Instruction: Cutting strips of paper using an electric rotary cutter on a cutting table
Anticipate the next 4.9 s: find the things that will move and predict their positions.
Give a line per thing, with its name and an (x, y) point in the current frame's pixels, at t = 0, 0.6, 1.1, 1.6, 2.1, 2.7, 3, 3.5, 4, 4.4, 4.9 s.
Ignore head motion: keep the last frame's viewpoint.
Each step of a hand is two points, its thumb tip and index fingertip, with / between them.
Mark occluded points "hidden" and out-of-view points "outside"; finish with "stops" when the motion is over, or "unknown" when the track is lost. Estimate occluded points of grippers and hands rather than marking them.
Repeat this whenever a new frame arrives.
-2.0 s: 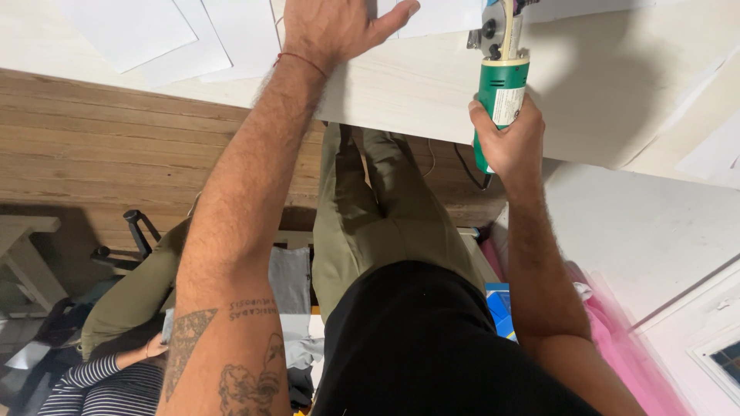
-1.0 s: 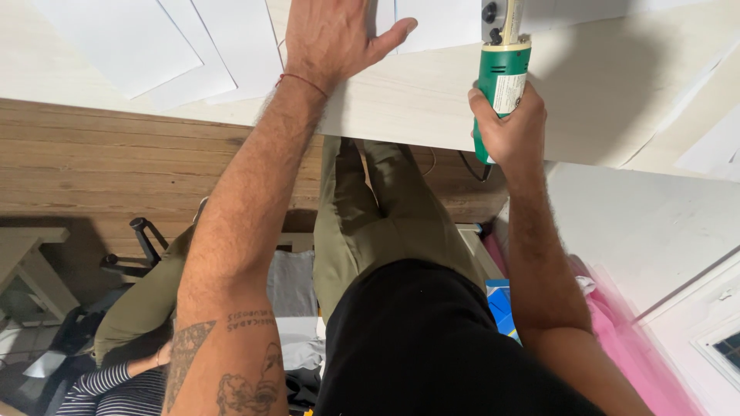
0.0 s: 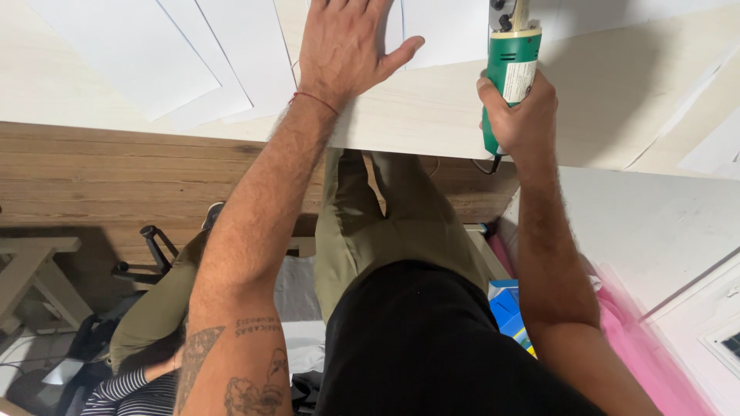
green electric rotary cutter: (511, 60) (514, 45) (516, 28) (517, 12) outside outside outside outside outside outside outside
right hand: (482, 81)/(488, 88) (483, 67)/(503, 86) (484, 51)/(494, 64) (486, 40)/(498, 56) (488, 20)/(503, 36) outside/(506, 8) outside outside outside outside outside

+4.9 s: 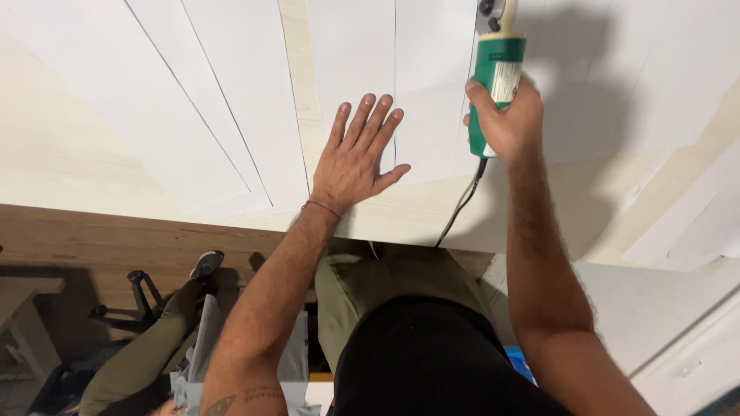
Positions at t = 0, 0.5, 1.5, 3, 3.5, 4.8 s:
green electric rotary cutter: (498, 62) (487, 95) (479, 121) (469, 97) (485, 82) (487, 220)
white paper strip: (434, 89) (434, 89) (434, 89) (434, 89) (434, 89) (439, 165)
white paper strip: (355, 79) (355, 79) (355, 79) (355, 79) (355, 79) (367, 134)
left hand: (411, 165)/(400, 111) (407, 186)/(395, 131) (419, 131)/(396, 71) (414, 131)/(396, 62) (414, 134)/(395, 58) (374, 170)/(327, 86)
right hand: (472, 84)/(480, 91) (464, 118)/(473, 122) (458, 139)/(472, 138) (446, 117)/(459, 121) (462, 90)/(466, 96) (470, 236)/(477, 232)

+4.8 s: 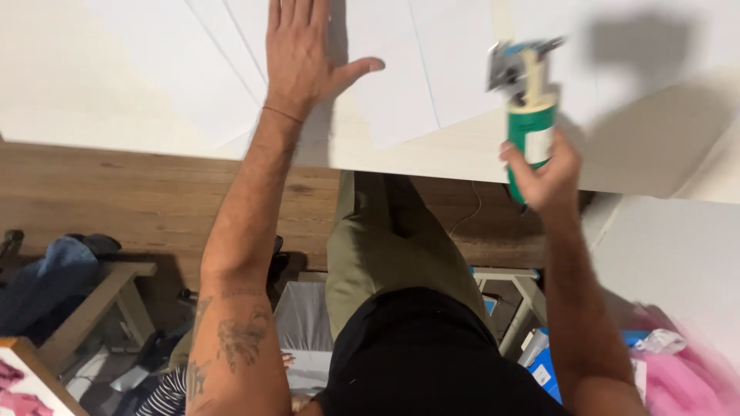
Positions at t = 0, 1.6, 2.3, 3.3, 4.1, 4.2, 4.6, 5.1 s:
green electric rotary cutter: (530, 121) (529, 183) (453, 140) (444, 137) (442, 125) stops
white paper strip: (460, 52) hidden (401, 53) stops
white paper strip: (391, 64) hidden hidden hidden (366, 43) stops
right hand: (509, 144)/(519, 139) (517, 205)/(534, 197) (440, 162)/(462, 152) (427, 151)/(446, 156) (426, 151)/(449, 147) stops

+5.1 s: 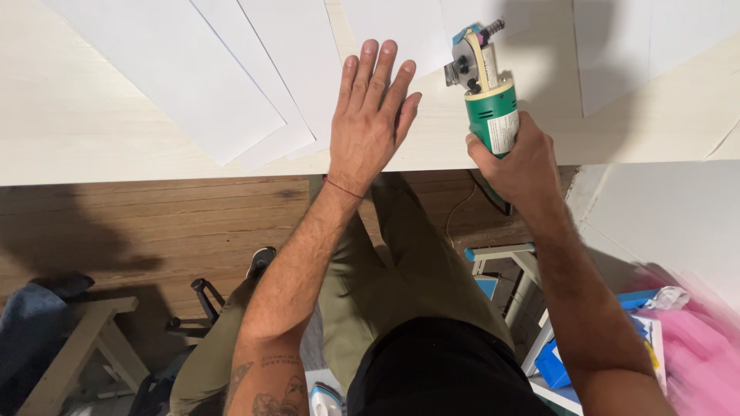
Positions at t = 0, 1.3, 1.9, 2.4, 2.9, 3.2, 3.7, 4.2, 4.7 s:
green electric rotary cutter: (491, 109) (488, 80) (553, 215) (680, 207) (703, 211) (634, 168) (543, 81) (542, 80) (532, 76)
white paper strip: (468, 14) (468, 14) (468, 14) (468, 14) (531, 58) (515, 20) (494, 34) (502, 14) outside
left hand: (420, 92)/(411, 58) (423, 92)/(411, 55) (438, 89)/(412, 48) (466, 179)/(475, 144) (451, 152)/(473, 139) (416, 134)/(441, 118) (435, 120)/(428, 40) (429, 90)/(433, 45) (443, 85)/(416, 10)
right hand: (472, 140)/(499, 136) (465, 107)/(492, 106) (532, 241)/(553, 222) (638, 227)/(654, 221) (663, 226)/(670, 224) (602, 186)/(602, 180) (521, 105)/(514, 99) (530, 104)/(510, 103) (524, 104)/(508, 94)

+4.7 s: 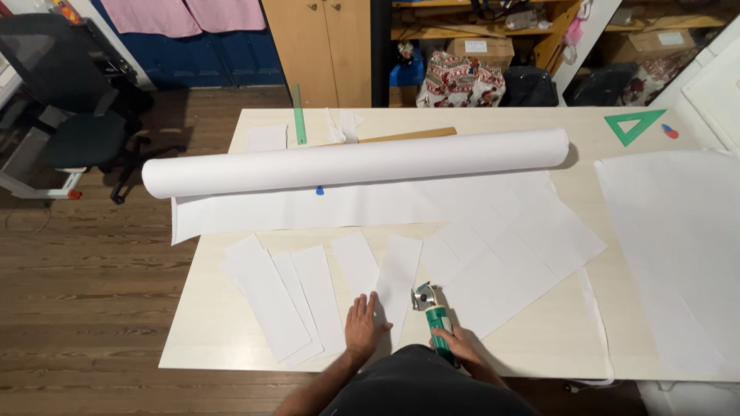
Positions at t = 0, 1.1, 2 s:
white paper strip: (397, 283) (354, 278) (299, 272)
left hand: (391, 324)/(371, 293) (317, 316)/(304, 296) (281, 274)/(261, 255)

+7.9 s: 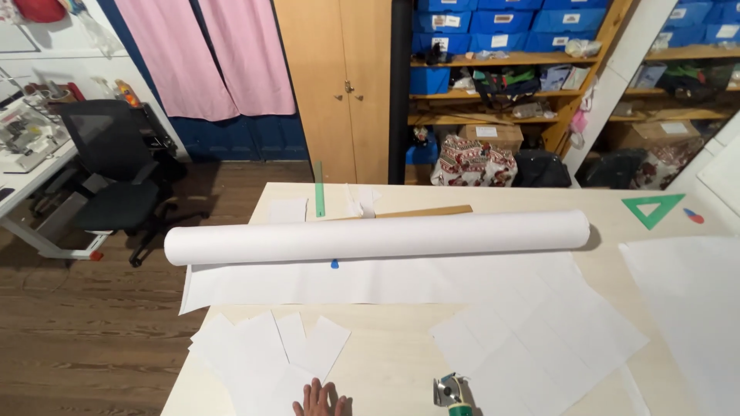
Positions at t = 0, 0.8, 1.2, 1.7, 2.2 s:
green electric rotary cutter: (458, 404) outside outside outside outside
large white paper sheet with blue lines: (538, 344) (533, 335) (495, 328) (487, 337) (474, 338)
left hand: (345, 396)/(332, 386) outside/(468, 372) (440, 392)/(414, 342) (413, 395)/(401, 359) (405, 383)/(403, 359)
right hand: (454, 398)/(460, 381) outside outside outside outside

